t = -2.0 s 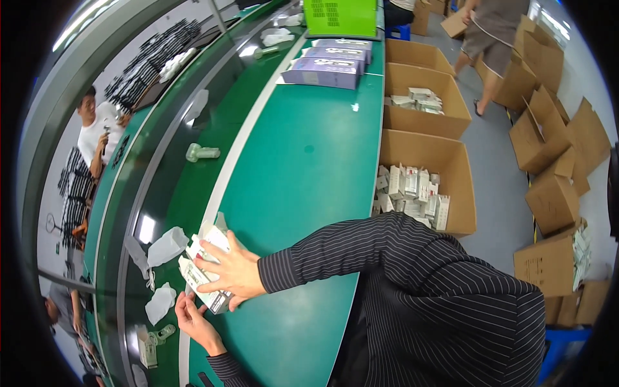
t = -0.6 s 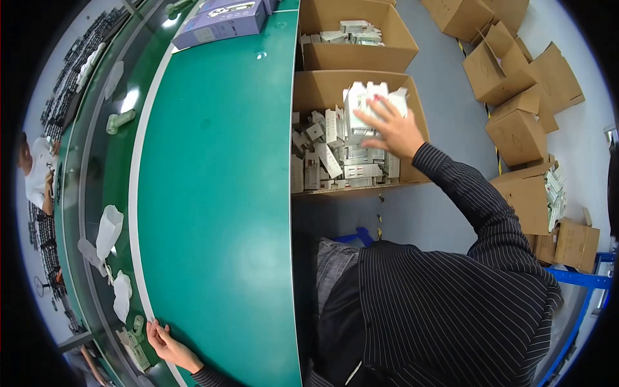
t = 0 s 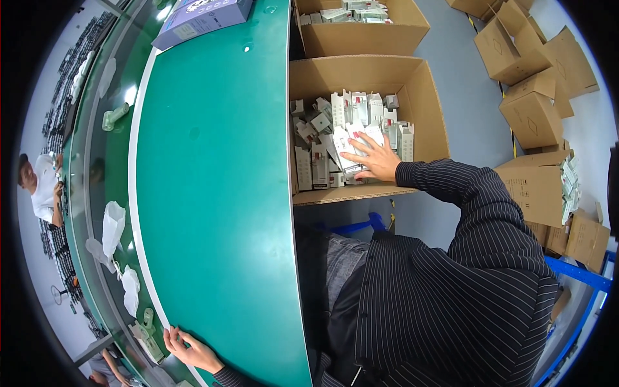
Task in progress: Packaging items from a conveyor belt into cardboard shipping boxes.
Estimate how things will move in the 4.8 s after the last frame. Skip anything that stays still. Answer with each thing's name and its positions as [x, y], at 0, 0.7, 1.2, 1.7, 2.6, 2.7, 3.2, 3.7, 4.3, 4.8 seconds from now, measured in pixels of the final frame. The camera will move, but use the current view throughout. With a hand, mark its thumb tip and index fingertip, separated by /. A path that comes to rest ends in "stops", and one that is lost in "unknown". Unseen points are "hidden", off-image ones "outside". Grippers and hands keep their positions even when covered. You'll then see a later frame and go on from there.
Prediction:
white product box: hidden hidden hidden hidden outside outside [180, 386] [178, 385] [196, 367] [201, 371]
white product box: hidden hidden hidden outside outside outside outside outside [196, 370] [198, 373]
white product box: hidden hidden hidden [169, 375] [169, 375] [169, 375] [164, 362] [164, 361] [192, 363] [192, 355]
left hand: [178, 333]/[175, 329] [176, 331]/[173, 327] [178, 330]/[176, 325] [176, 333]/[171, 331] outside outside [175, 362]/[166, 369] [179, 365]/[165, 374] [229, 356]/[196, 357] [196, 370]/[195, 368]
right hand: [356, 179]/[342, 154] [364, 175]/[350, 164] [373, 164]/[348, 154] [362, 161]/[353, 160] [193, 264]/[189, 271] [190, 327]/[186, 334] [172, 350]/[158, 355] [181, 335]/[163, 344] [228, 359]/[201, 366] [236, 369]/[204, 372]

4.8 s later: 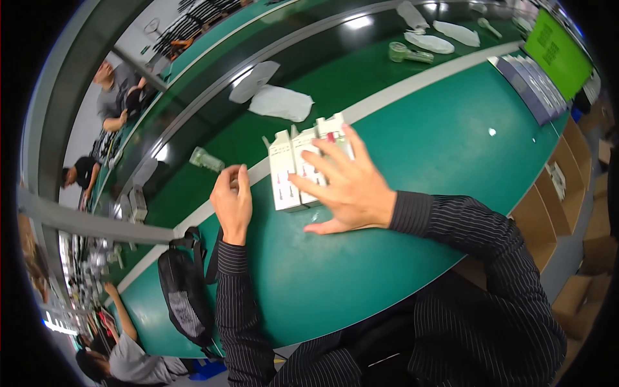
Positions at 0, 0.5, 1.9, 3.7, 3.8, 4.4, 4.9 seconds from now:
white product box: [284, 174] [272, 170] [498, 272] [474, 257] [474, 257] hidden hidden
white product box: [309, 167] [306, 166] [508, 274] [485, 266] [483, 262] hidden hidden
white product box: [337, 153] [318, 156] [520, 275] [495, 272] [492, 268] hidden hidden
left hand: [244, 170]/[240, 168] [237, 178]/[234, 175] [235, 193]/[233, 186] [230, 181]/[228, 173] [231, 181]/[229, 174] [251, 195]/[249, 187] [247, 190]/[244, 186]
right hand: [312, 226]/[290, 179] [271, 212]/[261, 177] [487, 288]/[495, 268] [480, 268]/[489, 251] [479, 266]/[488, 248] [516, 164]/[514, 157] [251, 171]/[242, 160]

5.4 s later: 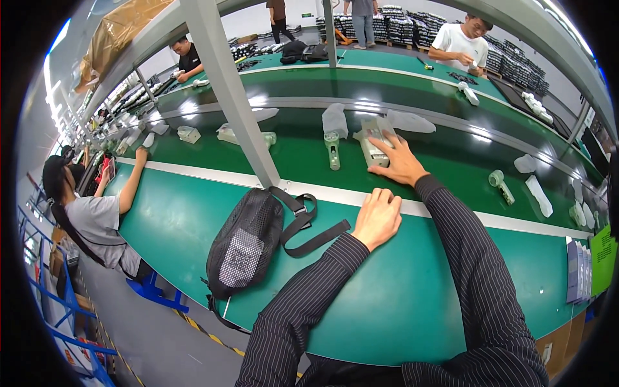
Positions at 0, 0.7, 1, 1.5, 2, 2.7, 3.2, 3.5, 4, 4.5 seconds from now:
white product box: [372, 148] [448, 172] [426, 211] [409, 216] [420, 216] [416, 218] [415, 216] [415, 215] [418, 214] hidden
white product box: [386, 137] [461, 166] [441, 203] [430, 217] [437, 217] [436, 212] [434, 212] [434, 212] [437, 213] hidden
left hand: [396, 211]/[395, 205] [403, 213]/[403, 203] [404, 208]/[399, 191] [400, 213]/[397, 197] [399, 211]/[397, 205] [406, 217]/[405, 199] [412, 228]/[407, 208] [413, 229]/[406, 210] [408, 222]/[405, 206] [373, 172]/[366, 152]
right hand: [372, 170]/[371, 139] [440, 201]/[452, 168] [420, 247]/[430, 209] [412, 255]/[420, 218] [408, 255]/[414, 220] [417, 249]/[418, 219] stops

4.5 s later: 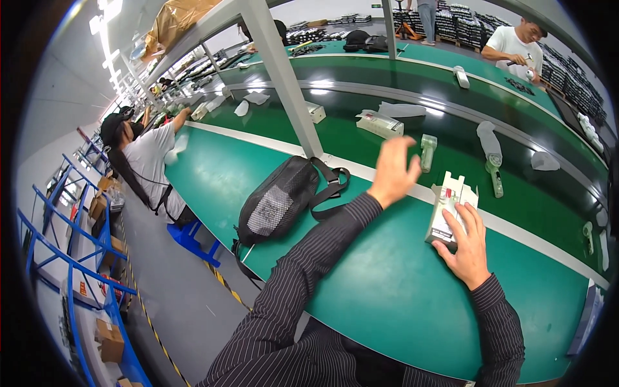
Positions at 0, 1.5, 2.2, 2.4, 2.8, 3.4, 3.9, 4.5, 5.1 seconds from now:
white product box: hidden [447, 203] [448, 202] [451, 204] [457, 210] [464, 213] [465, 218] [461, 216] [459, 218]
white product box: hidden [463, 214] [465, 216] [469, 217] [475, 224] [481, 224] [484, 227] [480, 225] [479, 227]
white product box: [380, 125] [344, 119] [428, 169] [452, 208] [467, 223] [451, 201] [427, 193] [433, 200] [426, 202]
white product box: [314, 112] [322, 121] [400, 157] [415, 196] [430, 206] [431, 201] [417, 196] [419, 202] [411, 204]
left hand: [415, 160]/[410, 139] [351, 133]/[329, 110] [402, 187]/[408, 154] [410, 240]/[433, 207] [412, 255]/[441, 199] [429, 204]/[433, 182] [430, 202]/[434, 185] [407, 177]/[415, 171] [403, 180]/[404, 171]

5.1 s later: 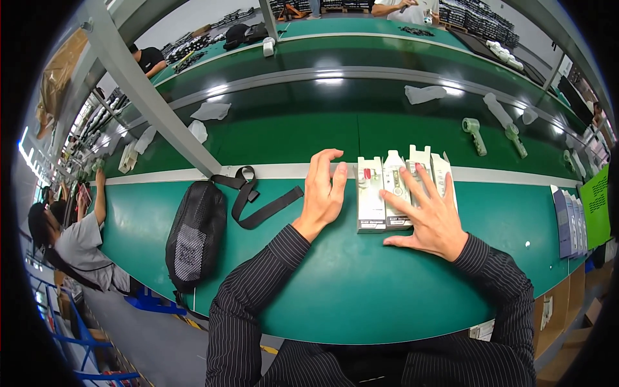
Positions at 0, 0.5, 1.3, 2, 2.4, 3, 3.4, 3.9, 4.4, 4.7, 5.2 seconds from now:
white product box: [422, 184] [417, 179] [408, 180] [406, 170] [403, 174] [434, 138] [569, 292] [490, 329] [479, 303] [477, 308] hidden
white product box: [397, 192] [393, 185] [386, 186] [383, 173] [380, 179] [412, 143] [474, 264] [489, 319] [480, 293] [478, 298] hidden
white product box: [370, 195] [367, 189] [360, 189] [355, 182] [357, 182] [386, 155] [464, 264] [488, 310] hidden hidden hidden
left hand: [344, 165]/[339, 153] [339, 163]/[336, 158] [334, 164]/[333, 160] [328, 164]/[326, 159] [325, 164]/[324, 159] [309, 153]/[313, 153] [314, 152]/[316, 150] [310, 149]/[306, 145] [305, 152]/[301, 147] [304, 155]/[301, 151] [320, 163]/[317, 159]
right hand: [388, 239]/[382, 193] [381, 226]/[370, 184] [372, 230]/[362, 186] [375, 215]/[362, 183] [365, 217]/[355, 178] [385, 198]/[389, 152] [553, 302]/[575, 294] [474, 315]/[492, 306] [461, 287]/[478, 279] [456, 294]/[474, 285] [462, 300]/[478, 291]

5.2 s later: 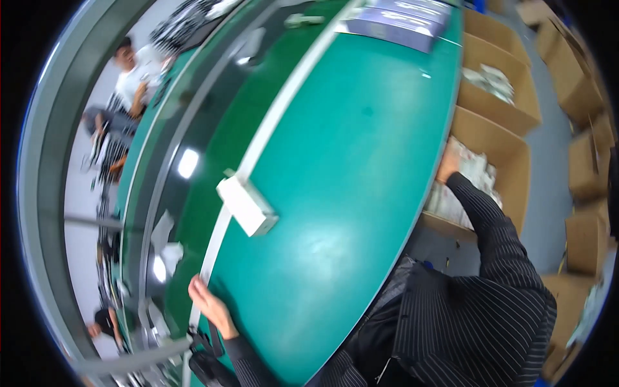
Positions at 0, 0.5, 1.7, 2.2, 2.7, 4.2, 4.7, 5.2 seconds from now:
white product box: [247, 204] [247, 204] [230, 233] [232, 244] [232, 244] [219, 241] [235, 268] [235, 272]
pair of white product boxes: hidden [147, 355] [147, 355] [147, 355] hidden [148, 308] [197, 314] [204, 319]
left hand: [197, 282]/[198, 275] [216, 273]/[212, 269] [156, 295]/[154, 299] [154, 296]/[148, 297] [159, 275]/[142, 264] [162, 294]/[151, 292] [270, 303]/[235, 289] [161, 292]/[147, 293]
right hand: [427, 170]/[430, 147] [362, 159]/[345, 138] [263, 248]/[244, 256] [270, 256]/[256, 266] [271, 257]/[256, 267] [251, 262]/[221, 265] [280, 301]/[233, 300] [268, 323]/[224, 307]

